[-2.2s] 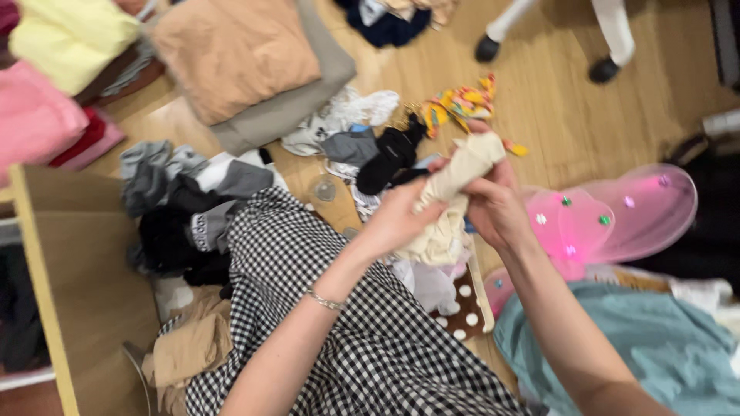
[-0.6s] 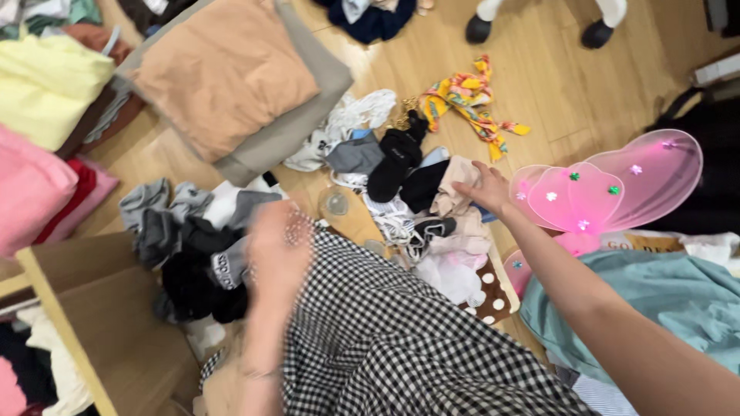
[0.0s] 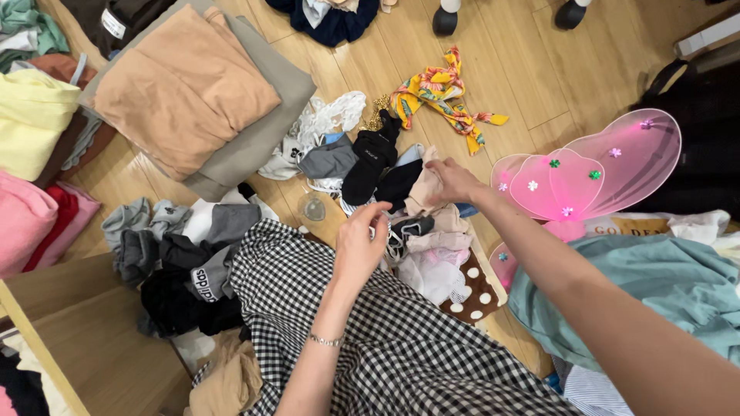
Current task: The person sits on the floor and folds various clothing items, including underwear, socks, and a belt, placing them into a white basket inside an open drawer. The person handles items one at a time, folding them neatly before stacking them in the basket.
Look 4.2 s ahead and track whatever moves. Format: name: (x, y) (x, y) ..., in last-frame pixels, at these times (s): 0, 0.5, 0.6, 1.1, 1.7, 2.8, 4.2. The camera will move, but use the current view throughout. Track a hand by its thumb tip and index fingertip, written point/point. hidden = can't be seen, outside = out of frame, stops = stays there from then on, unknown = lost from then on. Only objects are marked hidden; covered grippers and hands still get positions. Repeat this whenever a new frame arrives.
beige underwear: (425, 187) (412, 181) (413, 189) (408, 179) (423, 174) (411, 201) (62, 369)
left hand: (384, 218)/(388, 205) (398, 217)/(384, 172) (403, 215)/(396, 168) (377, 183)/(383, 136) (379, 190)/(416, 166) (376, 200)/(370, 184) (105, 374)/(102, 340)
right hand: (431, 199)/(428, 167) (425, 178)/(420, 182) (423, 175)/(417, 187) (446, 234)/(419, 155) (451, 135)/(419, 97) (433, 137)/(425, 138) (172, 319)/(119, 291)

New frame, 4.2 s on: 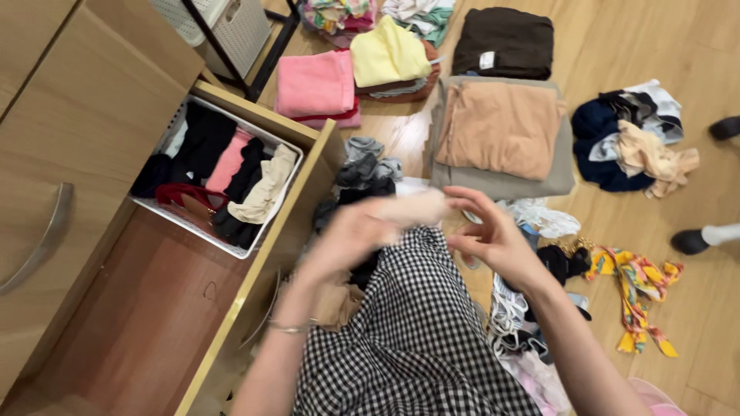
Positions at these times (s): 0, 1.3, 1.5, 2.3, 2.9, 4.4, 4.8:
beige underwear: (410, 209) (269, 167) stops
black underwear: hidden (526, 290) (559, 275) (638, 259) (635, 259) (426, 280) (406, 225)
left hand: (392, 230)/(400, 212) (524, 276)/(531, 266) (549, 273)/(557, 263) (652, 253)/(655, 186) (638, 220)/(646, 211) (414, 283)/(435, 253) (379, 218)/(395, 205)
right hand: (455, 242)/(448, 200) (535, 304)/(544, 284) (560, 288)/(564, 279) (630, 273)/(620, 254) (646, 282)/(640, 245) (463, 254)/(451, 237) (432, 192)/(421, 180)

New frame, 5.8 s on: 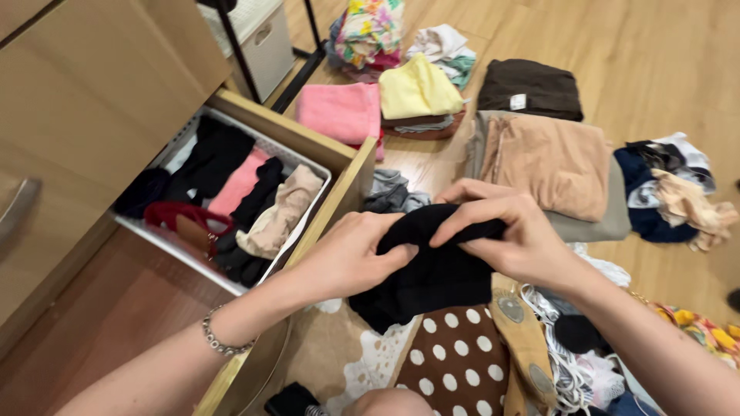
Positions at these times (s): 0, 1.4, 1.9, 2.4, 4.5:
blue underwear: (630, 404) (630, 404) (630, 404) outside hidden
left hand: (410, 252)/(414, 234) (268, 207)/(264, 184) unknown
right hand: (467, 246)/(443, 229) (636, 258)/(622, 237) (610, 404)/(625, 361) outside/(649, 412) (604, 362)/(605, 358)

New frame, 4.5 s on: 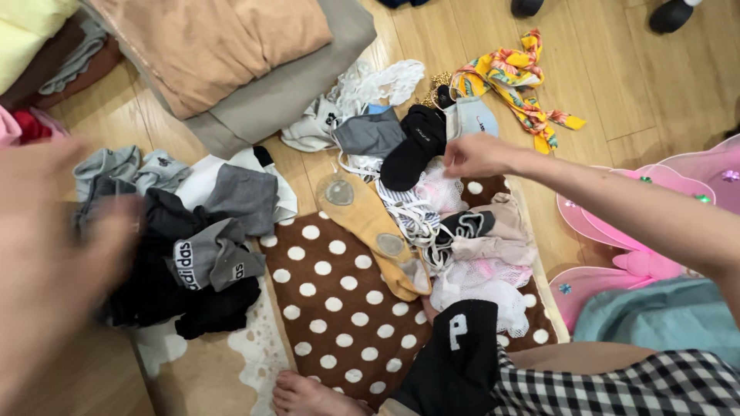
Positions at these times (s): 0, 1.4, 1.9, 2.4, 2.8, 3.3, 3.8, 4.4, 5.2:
light blue face mask: (471, 118) (471, 118) (482, 137) (468, 127) (462, 123) (463, 117) (456, 124) (470, 118) (533, 216)
black sock with white P: (456, 356) (456, 356) (435, 315) (416, 278) (402, 250) (346, 249) stops
light beige underwear: (506, 220) (506, 220) (506, 220) (506, 220) (506, 220) (506, 220) (506, 220) (506, 220) (462, 211)
tan stockings: hidden hidden hidden hidden (431, 371) (442, 391) stops
left hand: (146, 216)/(107, 160) (460, 249)/(457, 253) (484, 401)/(486, 392) outside (388, 227)/(385, 226) (330, 235)/(337, 213) (361, 196)/(364, 183) (458, 216)/(468, 195) (423, 201)/(446, 158)
right hand: (449, 172)/(451, 163) (443, 164)/(440, 139) (454, 129)/(449, 102) (458, 130)/(454, 108) (461, 163)/(456, 148) (475, 138)/(474, 125) (469, 144)/(469, 128) (471, 108)/(481, 86) (484, 222)/(464, 195)

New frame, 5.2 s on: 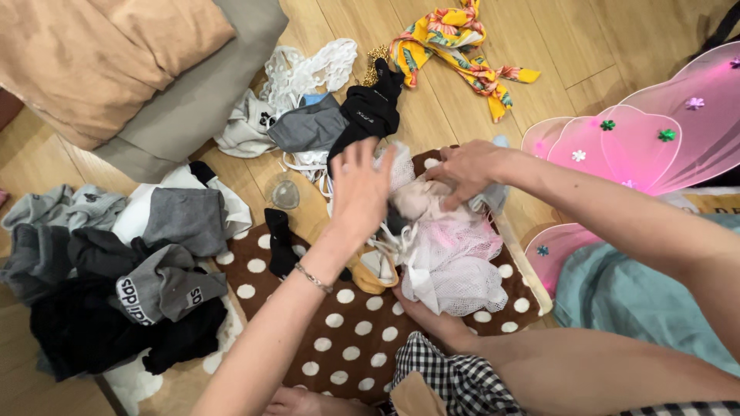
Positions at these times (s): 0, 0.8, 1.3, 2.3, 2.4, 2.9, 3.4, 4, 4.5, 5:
light blue face mask: (493, 191) (491, 196) (509, 171) (246, 232) (223, 238) (141, 259) (134, 248) outside outside hidden
pale pink underwear: (445, 217) (383, 136) (401, 100) outside outside outside outside outside outside hidden
light beige underwear: (421, 196) (427, 194) (451, 143) outside outside outside outside outside outside hidden
left hand: (375, 195)/(389, 147) (372, 161)/(387, 142) (417, 148)/(401, 126) outside outside outside outside outside outside outside
right hand: (446, 204)/(423, 178) (448, 207)/(424, 170) (470, 163)/(446, 129) (158, 159)/(201, 192) (136, 165)/(186, 204) (57, 201)/(101, 240) (60, 198)/(84, 233) outside outside (144, 26)/(131, 10)

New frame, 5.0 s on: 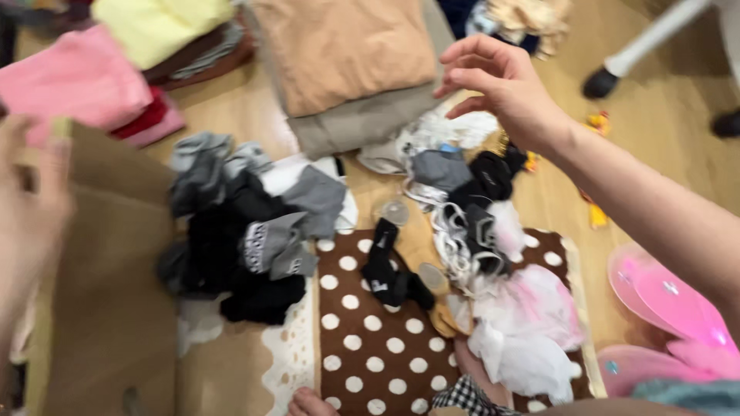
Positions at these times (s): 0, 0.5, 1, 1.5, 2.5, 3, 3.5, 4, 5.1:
black ankle socks: (490, 176) (494, 180) (539, 157) (570, 242) (653, 196) stops
gray face mask: (438, 170) (438, 170) (438, 170) (466, 167) (538, 129) (417, 203) (431, 229) (438, 209) (447, 191)
striped face mask: (449, 231) (449, 231) (449, 231) (449, 231) (449, 231) (468, 225) (490, 214) (511, 162) (517, 172)
left hand: (73, 137)/(51, 111) (457, 240)/(464, 223) (442, 203)/(444, 197) (449, 169)/(434, 149) (519, 107)/(491, 93) (445, 160)/(448, 168) (482, 193)/(485, 191) (499, 170)/(500, 166) (517, 140)/(529, 130)
right hand: (457, 78)/(450, 66) (505, 189)/(495, 146) (545, 169)/(544, 150) (569, 235)/(566, 213) (581, 103)/(547, 108) (497, 255)/(491, 232) (509, 195)/(503, 188) (539, 165)/(535, 161) (538, 162)/(519, 163)

